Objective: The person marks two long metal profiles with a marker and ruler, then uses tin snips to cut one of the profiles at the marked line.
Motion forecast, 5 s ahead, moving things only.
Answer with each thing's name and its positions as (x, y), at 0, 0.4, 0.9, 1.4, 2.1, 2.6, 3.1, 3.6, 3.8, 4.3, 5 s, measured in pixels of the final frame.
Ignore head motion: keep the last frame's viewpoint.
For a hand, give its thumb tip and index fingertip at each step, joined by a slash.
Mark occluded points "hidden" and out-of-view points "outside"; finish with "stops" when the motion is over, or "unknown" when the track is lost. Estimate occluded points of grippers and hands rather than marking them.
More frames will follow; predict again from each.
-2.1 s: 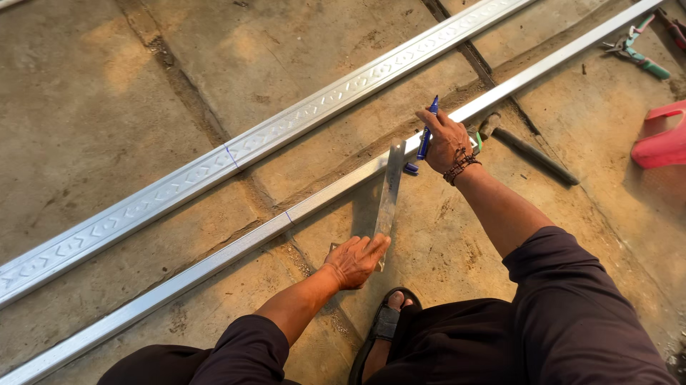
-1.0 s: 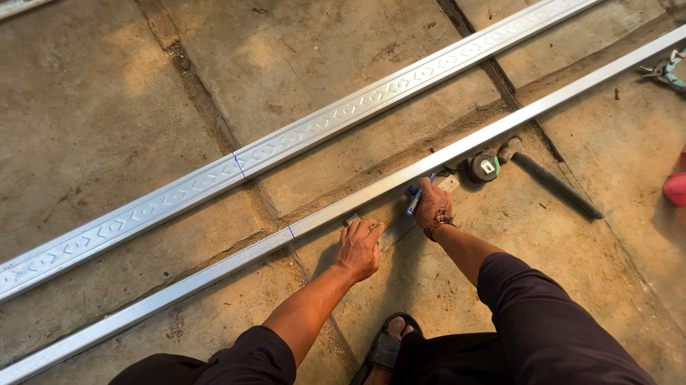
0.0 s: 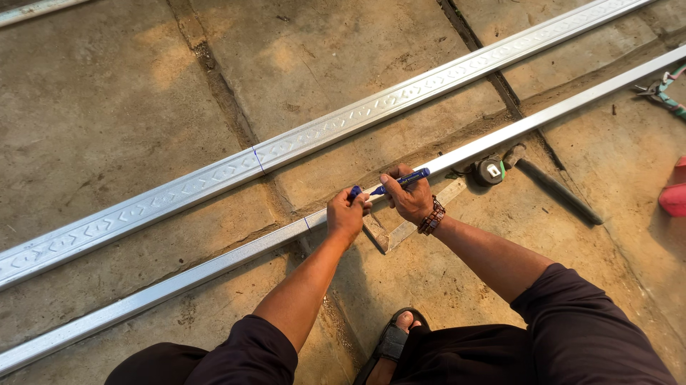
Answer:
blue marker: (402, 182) (389, 191) (381, 195) (382, 199) (461, 214) (457, 201) stops
left hand: (364, 196)/(363, 191) (345, 180)/(352, 181) (355, 182)/(360, 186) (354, 189)/(359, 192) (365, 220)/(353, 187) (397, 220)/(401, 182) (461, 178)/(458, 145) (537, 207)/(526, 172) (577, 202)/(561, 162) outside outside
right hand: (382, 175)/(386, 183) (371, 193)/(378, 183) (365, 199)/(368, 186) (361, 200)/(365, 190) (444, 207)/(460, 223) (474, 166)/(478, 178) (508, 162)/(506, 178) (579, 214)/(573, 227) (608, 221)/(597, 232) outside outside

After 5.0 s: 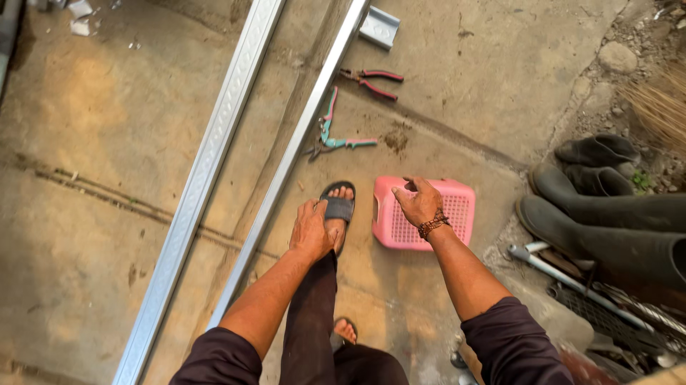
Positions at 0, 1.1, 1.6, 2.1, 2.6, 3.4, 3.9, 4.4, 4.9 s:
teal and pink tin snips: (331, 137) (333, 146) (314, 155) (311, 261) (271, 299) outside outside outside outside
red and black pliers: (370, 80) (372, 54) (388, 156) (380, 281) (417, 247) outside outside outside outside
short metal profile offcut: (378, 27) (369, 13) (353, 128) (332, 291) (289, 315) outside outside outside outside
pink plastic stool: (424, 214) (424, 214) (424, 214) (424, 214) (415, 203) outside outside outside outside
left hand: (338, 227)/(327, 194) (330, 154)/(335, 148) (335, 167)/(326, 160) (324, 286)/(313, 274) (289, 313)/(283, 308) outside outside outside outside
right hand: (388, 183)/(401, 170) (375, 63)/(374, 43) (374, 166)/(372, 155) (367, 268)/(365, 262) (413, 223)/(412, 216) outside outside outside outside

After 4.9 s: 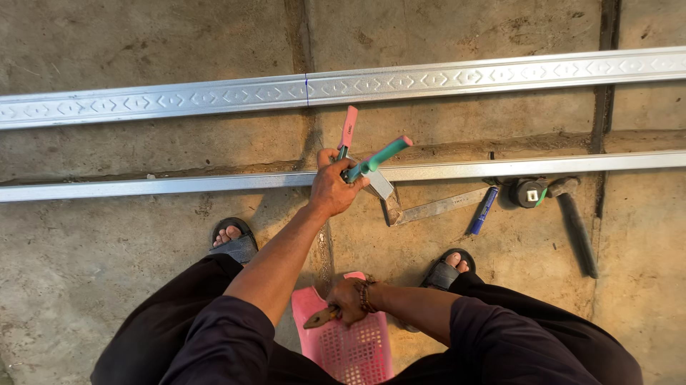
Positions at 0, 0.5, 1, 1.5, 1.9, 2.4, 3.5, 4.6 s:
long silver metal profile: (386, 174) (386, 174) (386, 174) (386, 174) (386, 174) (386, 174) (360, 174) (386, 147)
teal and pink tin snips: (354, 164) (380, 154) (404, 228) (395, 211) (384, 191) (357, 170) (390, 155) (402, 171)
red and black pliers: (330, 313) (379, 231) (490, 190) (458, 218) (448, 217) (450, 211) stops
short metal profile offcut: (378, 182) (395, 180) (383, 227) (364, 225) stops
pink plastic stool: (345, 334) (343, 306) stops
left hand: (368, 183)/(354, 170) (386, 178)/(377, 161) (382, 233)/(389, 230) (376, 208)/(399, 197) (367, 191)/(391, 164) (331, 179)/(388, 145) (310, 191)/(306, 178) (332, 158)/(333, 156)
right hand: (346, 323)/(343, 311) (394, 248)/(390, 238) (464, 183)/(480, 180) (443, 210)/(453, 216) (457, 184)/(470, 190) (350, 212)/(389, 130) (380, 184)/(405, 166) (390, 197)/(405, 176)

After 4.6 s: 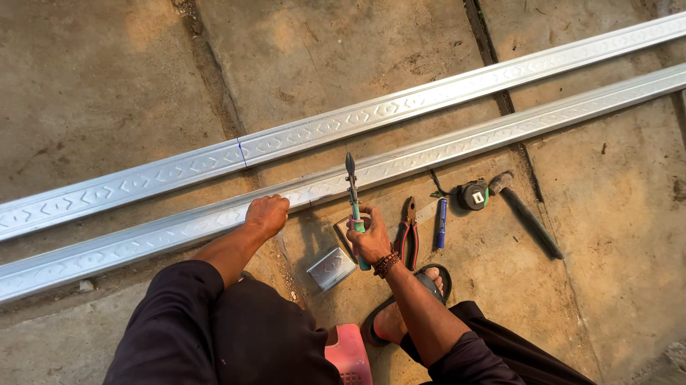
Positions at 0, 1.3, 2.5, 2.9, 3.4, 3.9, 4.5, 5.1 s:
teal and pink tin snips: (355, 205) (325, 215) (366, 203) (360, 209) (355, 215) (353, 217) (353, 218) (353, 223)
short metal profile offcut: (331, 268) (331, 268) (304, 201) (305, 198) (305, 193) (303, 194) (302, 194) (308, 204)
left hand: (284, 211)/(285, 209) (347, 220)/(335, 224) (326, 211)/(286, 200) (327, 207)/(287, 199) (324, 201)/(286, 196) (327, 204)/(284, 198) (322, 198)/(282, 199) (304, 208)/(293, 203)
right hand: (350, 233)/(359, 210) (316, 238)/(337, 220) (356, 223)/(375, 202) (350, 233)/(369, 211) (346, 239)/(364, 215) (345, 240)/(363, 215) (345, 241)/(362, 215) (346, 247)/(361, 218)

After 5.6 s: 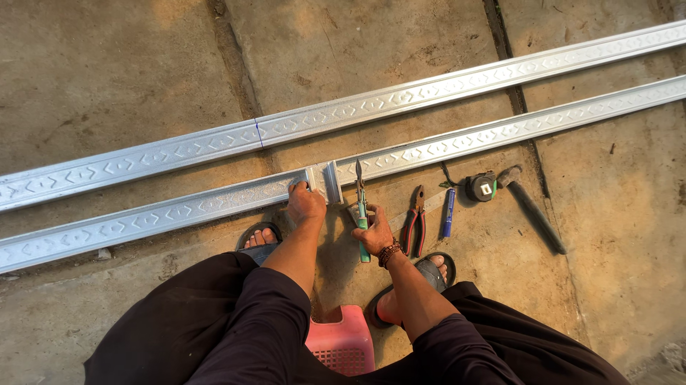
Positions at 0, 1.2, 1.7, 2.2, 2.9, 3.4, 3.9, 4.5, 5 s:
blue marker: (449, 212) (449, 212) (449, 212) (449, 212) (449, 212) (449, 212) (449, 212) (449, 205) (434, 168)
teal and pink tin snips: (362, 211) (362, 209) (363, 210) (359, 211) (355, 212) (371, 202) (379, 197) stops
left hand: (317, 188)/(307, 183) (316, 188)/(306, 181) (312, 188)/(308, 184) (309, 190)/(307, 188) (310, 188)/(306, 183) (309, 187)/(307, 184) (308, 187)/(306, 184) (313, 187)/(301, 184) (362, 150)/(356, 144)
right hand: (354, 231)/(369, 206) (354, 232)/(368, 206) (354, 232)/(361, 206) (352, 233)/(356, 209) (356, 233)/(356, 214) (363, 227)/(383, 209) (351, 222)/(396, 199) (435, 206)/(449, 208) (423, 162)/(427, 163)

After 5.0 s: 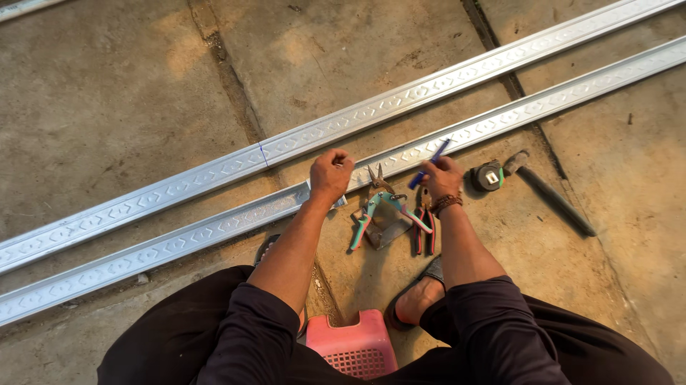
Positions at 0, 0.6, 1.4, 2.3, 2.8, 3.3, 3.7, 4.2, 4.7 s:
blue marker: (430, 164) (375, 179) (384, 171) (351, 178) (353, 177) (361, 196) (361, 203) (371, 207) (316, 224)
left hand: (355, 155)/(350, 151) (370, 202)/(359, 201) (330, 190)/(326, 181) (326, 193)/(325, 191) (325, 193)/(324, 192) (327, 192)/(327, 194) (327, 191)/(328, 194) (327, 194)/(330, 195) (325, 185)/(330, 178)
right hand: (422, 160)/(426, 161) (365, 159)/(372, 178) (374, 165)/(373, 166) (343, 179)/(347, 174) (342, 179)/(347, 177) (354, 196)/(356, 194) (353, 202)/(355, 197) (365, 206)/(368, 201) (318, 228)/(316, 211)

